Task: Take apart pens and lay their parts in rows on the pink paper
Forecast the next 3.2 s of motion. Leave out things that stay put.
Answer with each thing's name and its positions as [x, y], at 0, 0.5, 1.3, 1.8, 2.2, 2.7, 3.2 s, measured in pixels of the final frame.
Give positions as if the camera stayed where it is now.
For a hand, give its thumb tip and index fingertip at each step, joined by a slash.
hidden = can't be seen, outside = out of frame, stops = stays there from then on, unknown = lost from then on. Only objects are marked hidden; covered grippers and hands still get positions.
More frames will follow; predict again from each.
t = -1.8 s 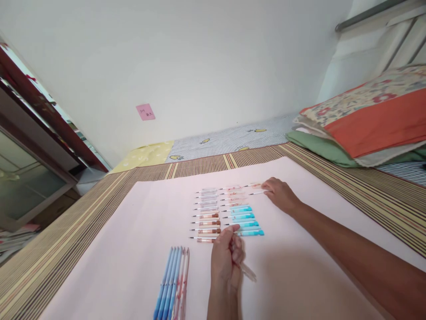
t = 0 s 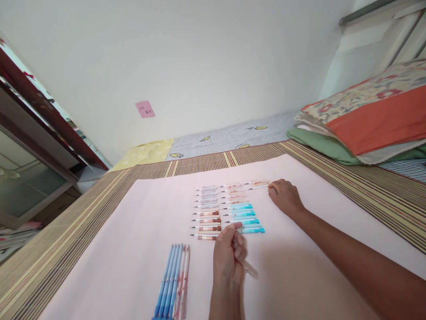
peach translucent pen barrel: [249, 268] [250, 267] [241, 257] [247, 255] [261, 210] [262, 190] [261, 188]
left hand: [237, 222]/[240, 224] [238, 223]/[241, 224] [214, 216]/[225, 218] [206, 219]/[226, 215] [211, 216]/[227, 214] [217, 217]/[228, 215] [219, 217]/[228, 216]
right hand: [272, 189]/[269, 189] [270, 189]/[269, 189] [257, 202]/[254, 202] [245, 256]/[244, 257] [264, 213]/[265, 215] [269, 190]/[269, 192] [270, 186]/[268, 190]

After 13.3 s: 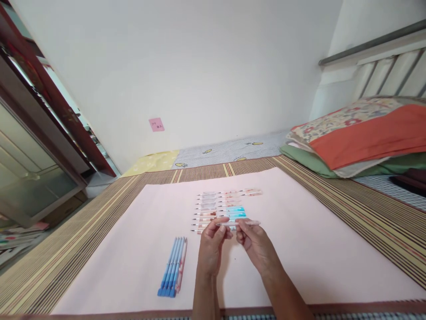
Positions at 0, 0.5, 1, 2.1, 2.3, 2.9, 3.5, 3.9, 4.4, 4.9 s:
pink translucent pen barrel: [246, 223] [248, 223] [248, 224] [247, 226] [247, 226] [251, 226] [252, 227] [232, 237] [231, 239] [222, 242]
white pen refill: hidden hidden hidden hidden hidden [231, 223] [226, 219] [220, 216] [218, 215] [216, 217]
pink pen grip section: [225, 224] [226, 222] [224, 221] [225, 224] [223, 224] [218, 224] [213, 222] [210, 220] [208, 220] [206, 220]
left hand: [225, 225]/[228, 219] [228, 222]/[227, 215] [227, 220]/[228, 224] [228, 222]/[227, 220] [230, 221]/[228, 226] [225, 218]/[224, 225] [215, 218]/[213, 222] [209, 217]/[216, 220] [207, 218]/[210, 220] [206, 218]/[209, 225]
right hand: [239, 220]/[236, 224] [239, 220]/[239, 228] [237, 222]/[237, 228] [237, 221]/[238, 228] [237, 220]/[238, 229] [239, 220]/[241, 226] [244, 219]/[242, 221] [231, 225]/[225, 228] [229, 227]/[229, 231] [217, 241]/[220, 242]

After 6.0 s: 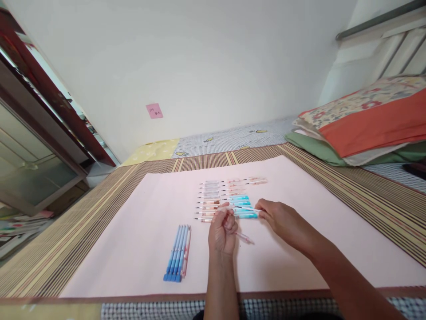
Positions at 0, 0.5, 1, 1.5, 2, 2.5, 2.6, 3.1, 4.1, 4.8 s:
pink translucent pen barrel: [244, 237] [247, 240] [248, 240] [250, 242] stops
white pen refill: [248, 209] [238, 201] [239, 201] [265, 180] [266, 180] [265, 179] [265, 179] [266, 178] [258, 187] [259, 187]
pink pen grip section: [224, 205] [228, 206] [232, 207] [260, 188] [260, 185] stops
left hand: [227, 208]/[227, 205] [234, 208]/[233, 205] [239, 209]/[237, 203] [236, 207]/[237, 204] [237, 207]/[239, 205] stops
right hand: [261, 212]/[260, 217] [241, 209]/[237, 208] [245, 210]/[245, 214] [269, 186]/[266, 187] [269, 185]/[267, 186] [267, 184]/[266, 185] [267, 184]/[266, 185] [267, 184]/[267, 184] [268, 186]/[266, 188] [267, 187]/[270, 187]

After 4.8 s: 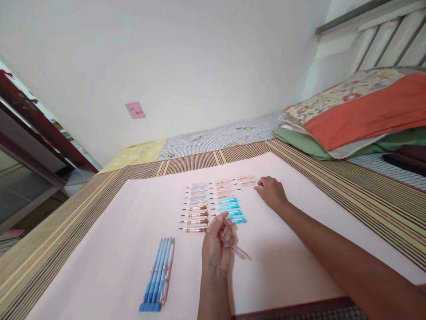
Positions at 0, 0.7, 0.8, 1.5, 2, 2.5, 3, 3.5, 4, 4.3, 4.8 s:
pink translucent pen barrel: [241, 252] [242, 252] [242, 252] [243, 253] [241, 252] [240, 246] [242, 239] [249, 210] [251, 189] stops
left hand: [225, 216]/[228, 214] [226, 216]/[229, 214] [226, 216]/[229, 214] [227, 216]/[230, 216] [225, 215]/[228, 214] [204, 212]/[218, 210] [202, 210]/[219, 208] [201, 212]/[215, 208] [206, 213]/[215, 209] [208, 213]/[217, 209] [210, 213]/[218, 209]
right hand: [256, 187]/[259, 187] [255, 185]/[260, 186] [255, 185]/[260, 187] [250, 186]/[258, 186] [251, 185]/[259, 186] [238, 251]/[239, 245] [239, 240]/[237, 243] [254, 210]/[252, 214] [258, 189]/[257, 192] [258, 188]/[257, 191] [255, 185]/[255, 189]

